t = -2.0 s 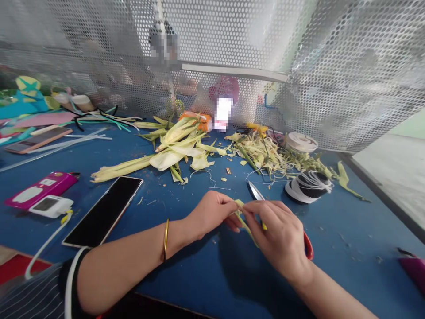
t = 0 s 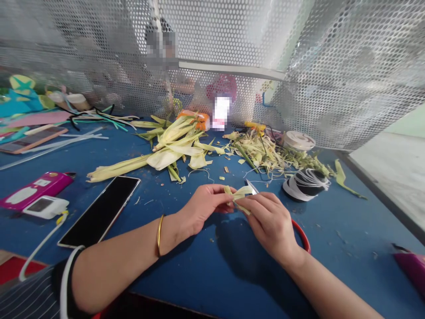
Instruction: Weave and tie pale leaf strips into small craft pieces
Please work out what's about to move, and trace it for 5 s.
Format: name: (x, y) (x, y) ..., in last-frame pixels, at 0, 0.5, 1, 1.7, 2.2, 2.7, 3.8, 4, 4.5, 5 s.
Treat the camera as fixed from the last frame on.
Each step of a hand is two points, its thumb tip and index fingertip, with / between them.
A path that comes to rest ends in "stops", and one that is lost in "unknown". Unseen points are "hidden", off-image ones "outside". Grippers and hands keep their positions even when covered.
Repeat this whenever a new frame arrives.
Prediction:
small woven leaf knot: (237, 196) (240, 201) (235, 195) (235, 196) (240, 201) (239, 208) (235, 195) (235, 199) stops
left hand: (237, 196)/(238, 192) (243, 206)/(242, 205) (239, 196)/(234, 198) (239, 198)/(236, 196) (241, 204)/(240, 202) (243, 209)/(237, 204) (235, 196)/(230, 193) (239, 201)/(234, 197) stops
right hand: (248, 205)/(236, 204) (243, 198)/(252, 213) (243, 201)/(241, 198) (239, 206)/(238, 213) (246, 198)/(244, 192) (240, 202)/(239, 205) (244, 201)/(241, 201) (245, 199)/(240, 200) (238, 201)/(243, 205) (240, 201)/(239, 202)

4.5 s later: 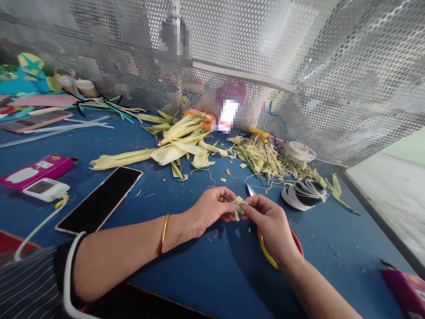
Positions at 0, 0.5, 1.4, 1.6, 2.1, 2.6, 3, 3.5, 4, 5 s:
small woven leaf knot: (238, 205) (238, 204) (237, 203) (238, 208) (238, 211) (238, 209) (238, 212) (238, 212) (235, 216) (244, 228)
left hand: (243, 207)/(237, 202) (241, 206)/(236, 199) (240, 210)/(239, 202) (243, 214)/(241, 207) (237, 217)/(237, 203) (233, 214)/(240, 203) (236, 220)/(241, 210) (237, 221)/(242, 211) (238, 222)/(240, 208) (253, 233)/(246, 237)
right hand: (240, 203)/(243, 207) (241, 203)/(240, 204) (244, 205)/(238, 207) (242, 205)/(242, 201) (241, 208)/(238, 211) (243, 209)/(242, 213) (246, 210)/(242, 213) (246, 211)/(244, 215) (237, 210)/(236, 216) (237, 207)/(238, 216)

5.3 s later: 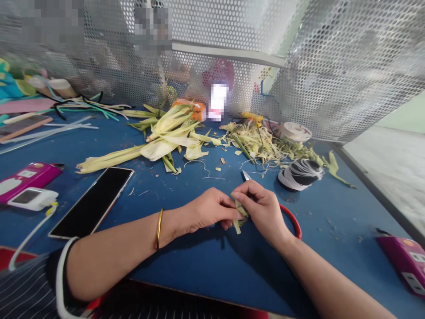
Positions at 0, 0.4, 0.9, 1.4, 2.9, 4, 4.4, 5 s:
small woven leaf knot: (240, 212) (235, 196) (234, 194) (232, 187) (229, 190) (229, 187) (232, 199) (234, 212)
left hand: (245, 217)/(238, 222) (238, 199)/(236, 205) (237, 199)/(235, 203) (236, 191)/(235, 195) (236, 187)/(235, 185) (232, 185)/(231, 186) (239, 197)/(235, 201) (240, 206)/(228, 218)
right hand: (234, 192)/(234, 199) (239, 187)/(242, 194) (241, 187)/(241, 190) (233, 200)/(227, 202) (235, 191)/(235, 202) (236, 186)/(235, 204) (237, 188)/(239, 197) (231, 194)/(232, 200)

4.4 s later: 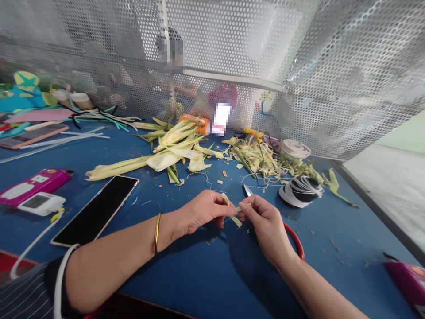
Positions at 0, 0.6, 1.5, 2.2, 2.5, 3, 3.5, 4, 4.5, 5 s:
small woven leaf knot: (234, 213) (236, 227) (228, 198) (233, 201) (231, 202) (233, 211) (232, 211) (231, 211) (232, 210) (237, 214)
left hand: (241, 212)/(237, 215) (242, 220)/(230, 233) (233, 187)/(233, 202) (238, 202)/(234, 205) (239, 194)/(232, 206) (237, 205)/(232, 213) (239, 206)/(228, 213) (238, 206)/(228, 213) (235, 208)/(235, 212) (238, 216)/(238, 215)
right hand: (240, 202)/(241, 212) (233, 208)/(234, 214) (246, 196)/(245, 205) (235, 212)/(244, 228) (244, 197)/(244, 208) (237, 207)/(236, 205) (239, 206)/(236, 207) (244, 209)/(238, 212) (237, 204)/(236, 208) (238, 203)/(242, 215)

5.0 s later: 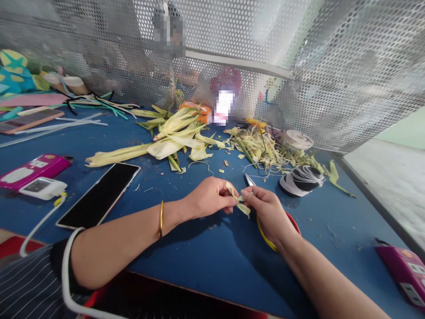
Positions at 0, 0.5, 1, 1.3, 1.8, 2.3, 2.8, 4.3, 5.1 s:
small woven leaf knot: (238, 200) (239, 200) (240, 197) (236, 192) (234, 182) (234, 184) (232, 180) (239, 214) (235, 201)
left hand: (239, 202)/(239, 202) (241, 203)/(239, 203) (242, 194)/(240, 201) (242, 185)/(240, 193) (239, 187)/(235, 179) (239, 189)/(233, 180) (237, 183)/(234, 178) (247, 208)/(231, 217) (244, 198)/(239, 202)
right hand: (240, 190)/(243, 201) (240, 188)/(244, 199) (246, 184)/(245, 190) (260, 180)/(258, 174) (236, 193)/(236, 204) (235, 195)/(239, 204) (244, 185)/(246, 187) (238, 193)/(241, 199) (238, 191)/(242, 192)

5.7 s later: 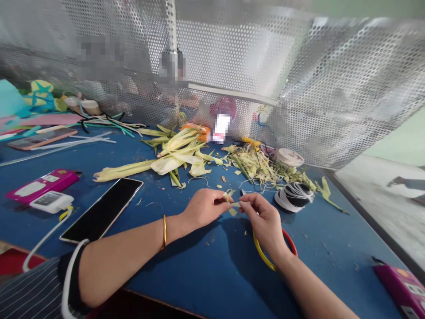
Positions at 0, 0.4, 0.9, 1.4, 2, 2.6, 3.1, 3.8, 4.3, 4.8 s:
long pale green husk strip: (327, 193) (327, 193) (327, 193) (327, 193) (327, 193) (327, 193) (327, 193) (327, 190) (351, 192) (377, 195)
left hand: (233, 206)/(233, 206) (232, 202)/(231, 206) (232, 199)/(231, 204) (231, 199)/(231, 200) (215, 190)/(222, 184) (222, 190)/(222, 186) (224, 190)/(222, 186) (223, 189)/(221, 186) (223, 190)/(221, 185) (232, 189)/(232, 183)
right hand: (241, 200)/(239, 203) (237, 200)/(237, 205) (231, 208)/(235, 224) (232, 205)/(234, 219) (230, 209)/(233, 215) (226, 212)/(230, 216) (377, 170)/(357, 170) (326, 189)/(329, 189) (357, 197)/(356, 199) (408, 218)/(401, 224)

